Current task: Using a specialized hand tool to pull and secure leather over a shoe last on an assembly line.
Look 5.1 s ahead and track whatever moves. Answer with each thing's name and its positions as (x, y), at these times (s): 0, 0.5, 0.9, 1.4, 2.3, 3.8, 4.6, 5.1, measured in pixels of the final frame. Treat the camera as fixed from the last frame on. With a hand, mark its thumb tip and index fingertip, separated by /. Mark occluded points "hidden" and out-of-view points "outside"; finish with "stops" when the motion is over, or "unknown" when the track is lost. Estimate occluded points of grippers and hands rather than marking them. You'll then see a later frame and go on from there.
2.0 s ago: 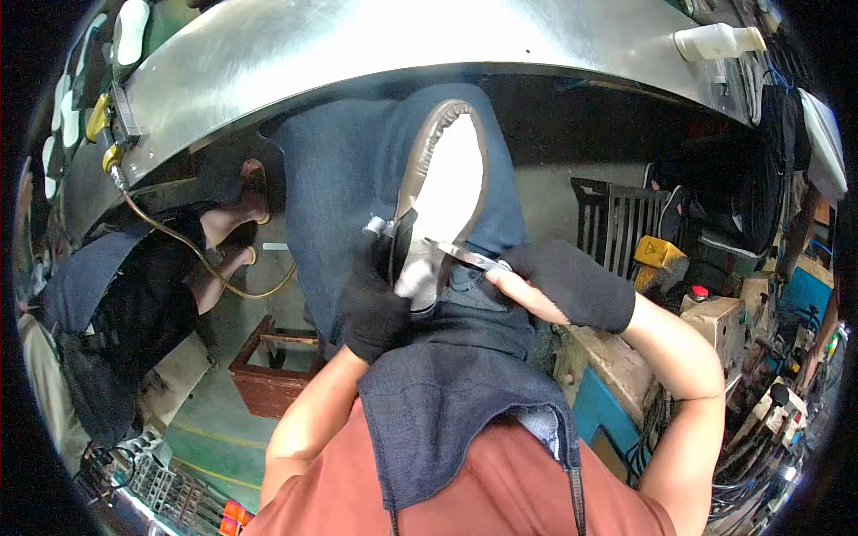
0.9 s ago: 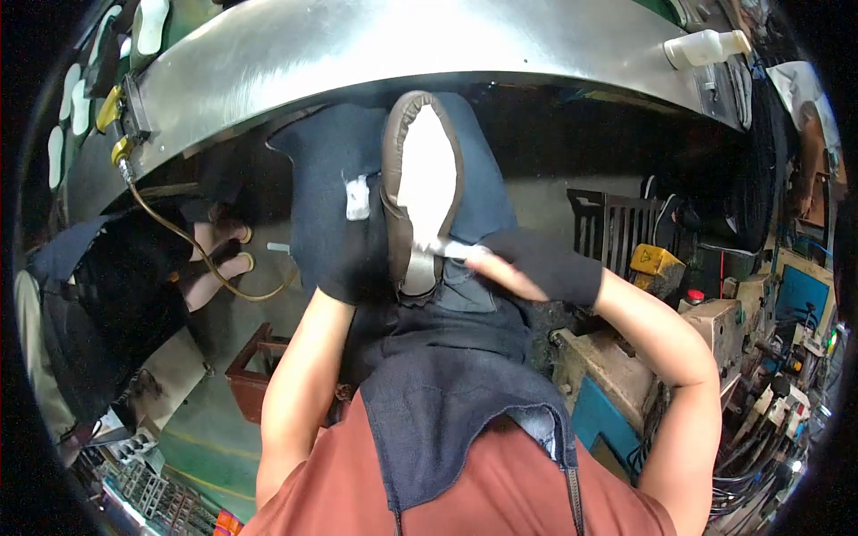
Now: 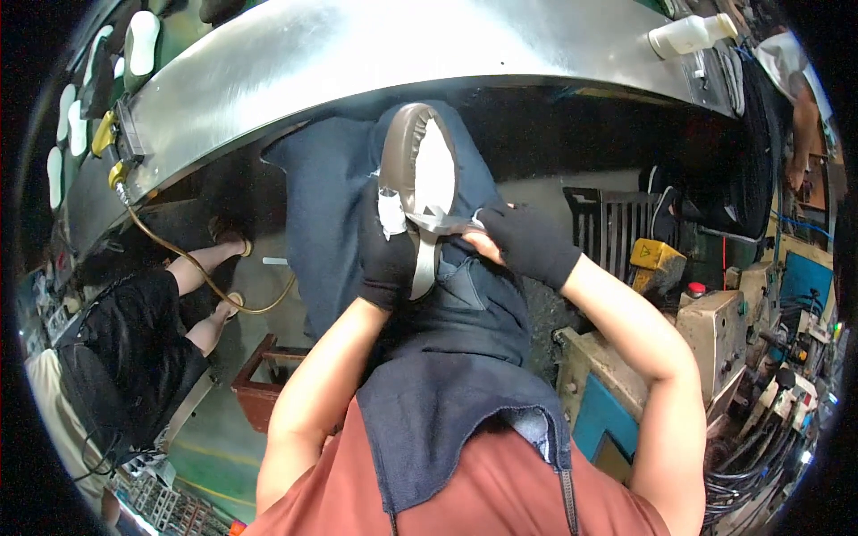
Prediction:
metal lasting pliers: (449, 224) (437, 224) (445, 256) (483, 251) (448, 212) (392, 228) (396, 242) (398, 252)
brown leather shoe on last: (418, 192) (425, 199) (417, 198) (310, 54) outside outside hidden hidden
brown leather shoe on last: hidden hidden hidden outside outside (356, 229) (387, 317) (350, 205)
left hand: (402, 201)/(413, 189) (452, 233)/(424, 187) (436, 258)/(391, 187) (304, 44)/(303, 27) outside (301, 139)/(386, 154) (366, 275)/(403, 243) (357, 179)/(370, 148)
right hand: (469, 239)/(491, 231) (473, 264)/(492, 250) (474, 272)/(489, 264) (486, 260)/(469, 285) (457, 216)/(440, 249) (397, 263)/(396, 259) (445, 386)/(434, 359) (417, 298)/(432, 314)

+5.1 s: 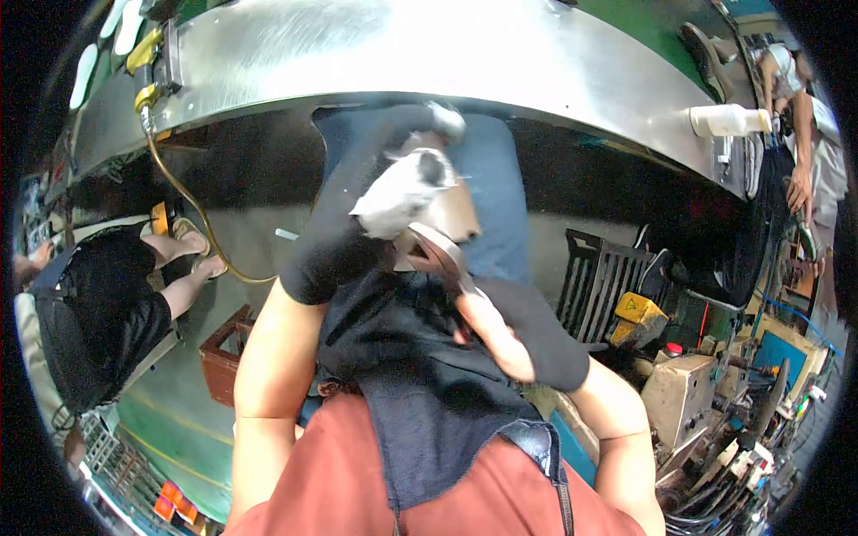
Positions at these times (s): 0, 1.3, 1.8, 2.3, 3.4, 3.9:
metal lasting pliers: (442, 257) (476, 197) (455, 204) (478, 206) (456, 326) (460, 350)
brown leather shoe on last: (436, 201) (438, 218) (437, 206) (430, 216) (447, 217) (454, 223)
left hand: (429, 176)/(448, 149) (421, 215)/(402, 166) (445, 246)/(404, 191) (420, 201)/(404, 163) (448, 315)/(416, 254) (438, 320)/(408, 263)
right hand: (456, 307)/(459, 325) (493, 190)/(469, 234) (472, 226)/(500, 224) (498, 240)/(527, 233) (462, 327)/(482, 310) (466, 342)/(474, 326)

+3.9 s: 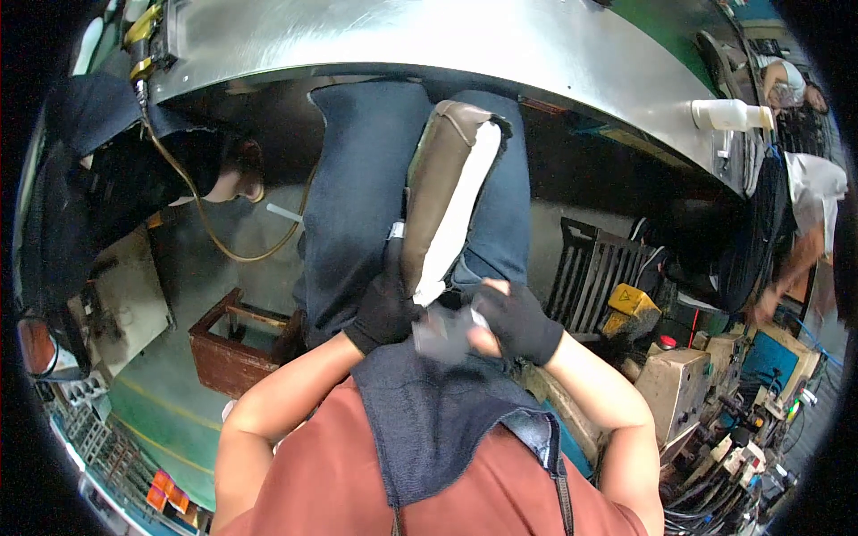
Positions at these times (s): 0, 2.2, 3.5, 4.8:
metal lasting pliers: (453, 328) (478, 212) (474, 207) (498, 275)
brown leather shoe on last: (449, 201) (442, 187) (451, 191) (373, 137)
left hand: (431, 300)/(402, 241) (426, 204)/(434, 187) (437, 187)/(456, 181) (377, 126)/(404, 112)
right hand: (459, 319)/(467, 305) (499, 239)/(514, 238) (504, 235)/(522, 241) (515, 280)/(472, 309)

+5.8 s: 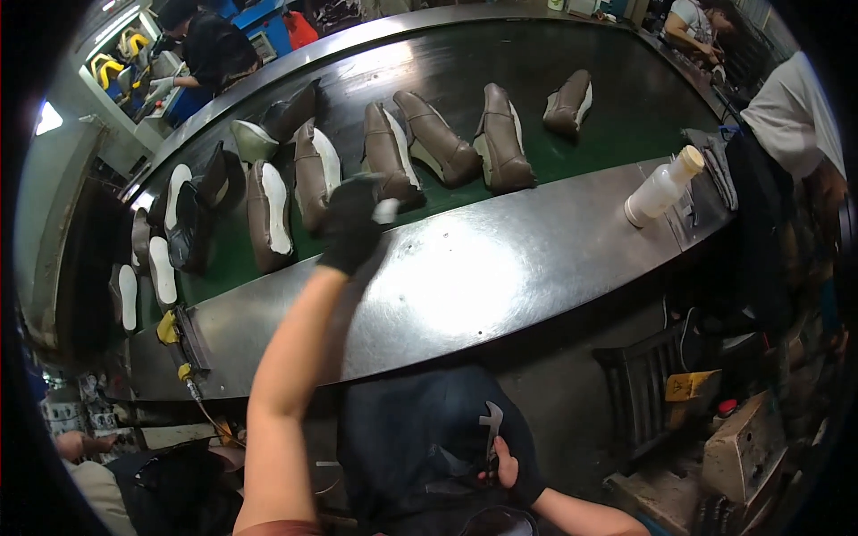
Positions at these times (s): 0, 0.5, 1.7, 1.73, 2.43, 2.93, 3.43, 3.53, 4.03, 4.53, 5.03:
metal lasting pliers: (492, 435) (479, 437) (411, 474) (412, 470) (450, 522) hidden hidden hidden (433, 444) (431, 449) (382, 478)
brown leather shoe on last: (316, 172) (308, 176) (411, 453) (412, 449) (421, 499) outside (456, 514) (456, 515) (438, 448) (430, 437) (430, 441)
left hand: (386, 205)/(378, 183) (327, 208)/(291, 210) (348, 439)/(402, 438) (345, 430)/(402, 436) (351, 498)/(400, 486) outside/(419, 500) (400, 476)/(427, 471) (400, 477)/(424, 472) (411, 464)/(388, 435) (428, 474)/(395, 450) (411, 448)/(383, 420)
right hand: (500, 434)/(480, 443) (492, 437)/(470, 462) (420, 499)/(427, 506) (419, 495)/(431, 503) (444, 531)/(450, 526) outside (475, 534)/(469, 523) (478, 535)/(471, 522) (434, 447)/(447, 466) (438, 460)/(468, 444) (399, 503)/(430, 480)

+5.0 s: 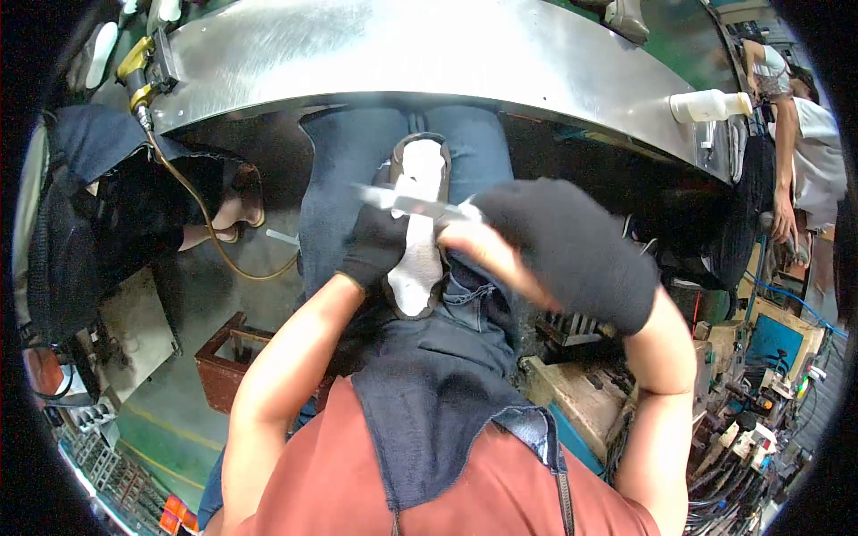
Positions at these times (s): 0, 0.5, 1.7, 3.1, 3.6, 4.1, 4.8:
metal lasting pliers: (422, 208) (459, 267) (460, 292) (462, 261) (487, 254) (459, 243) (448, 262)
brown leather shoe on last: (417, 225) (424, 226) (425, 222) (470, 203) (454, 197) (447, 184) (444, 186)
left hand: (420, 210)/(389, 171) (403, 281)/(382, 238) (399, 268)/(414, 260) (413, 266)/(412, 223) (412, 233)/(404, 201) (446, 259)/(416, 206) (417, 207)/(422, 181)
right hand: (449, 245)/(480, 230) (484, 282)/(492, 299) (479, 317)/(488, 323) (496, 288)/(513, 291) (511, 277)/(521, 286) (481, 254)/(502, 236) (470, 282)/(484, 276)

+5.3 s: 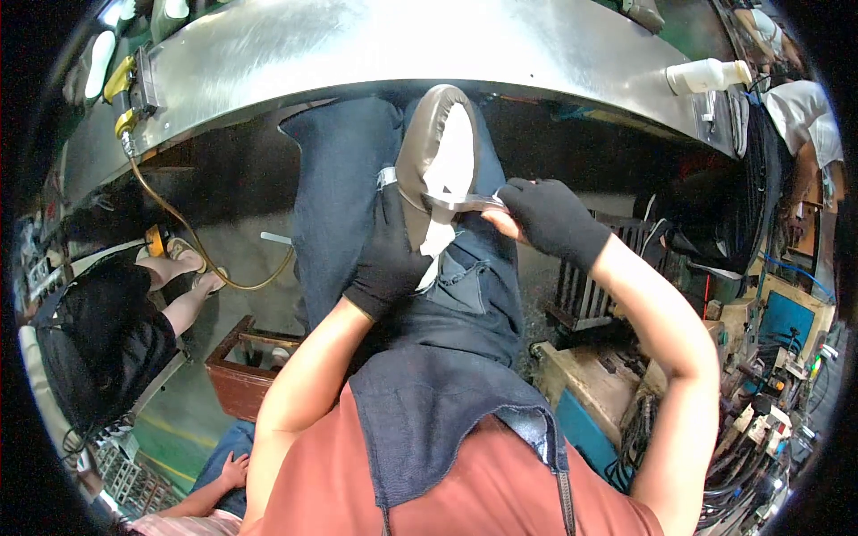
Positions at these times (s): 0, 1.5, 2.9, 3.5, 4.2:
metal lasting pliers: (463, 202) (466, 181) (406, 325) (421, 302) (491, 244)
brown leather shoe on last: (437, 181) (428, 184) (433, 193) (427, 191) (476, 52)
left hand: (445, 238)/(392, 175) (436, 204)/(401, 147) (451, 239)/(418, 162) (430, 259)/(413, 187) (510, 38)/outside
right hand: (490, 218)/(510, 210) (479, 197)/(493, 191) (452, 318)/(468, 280) (462, 336)/(468, 303) (495, 263)/(482, 266)

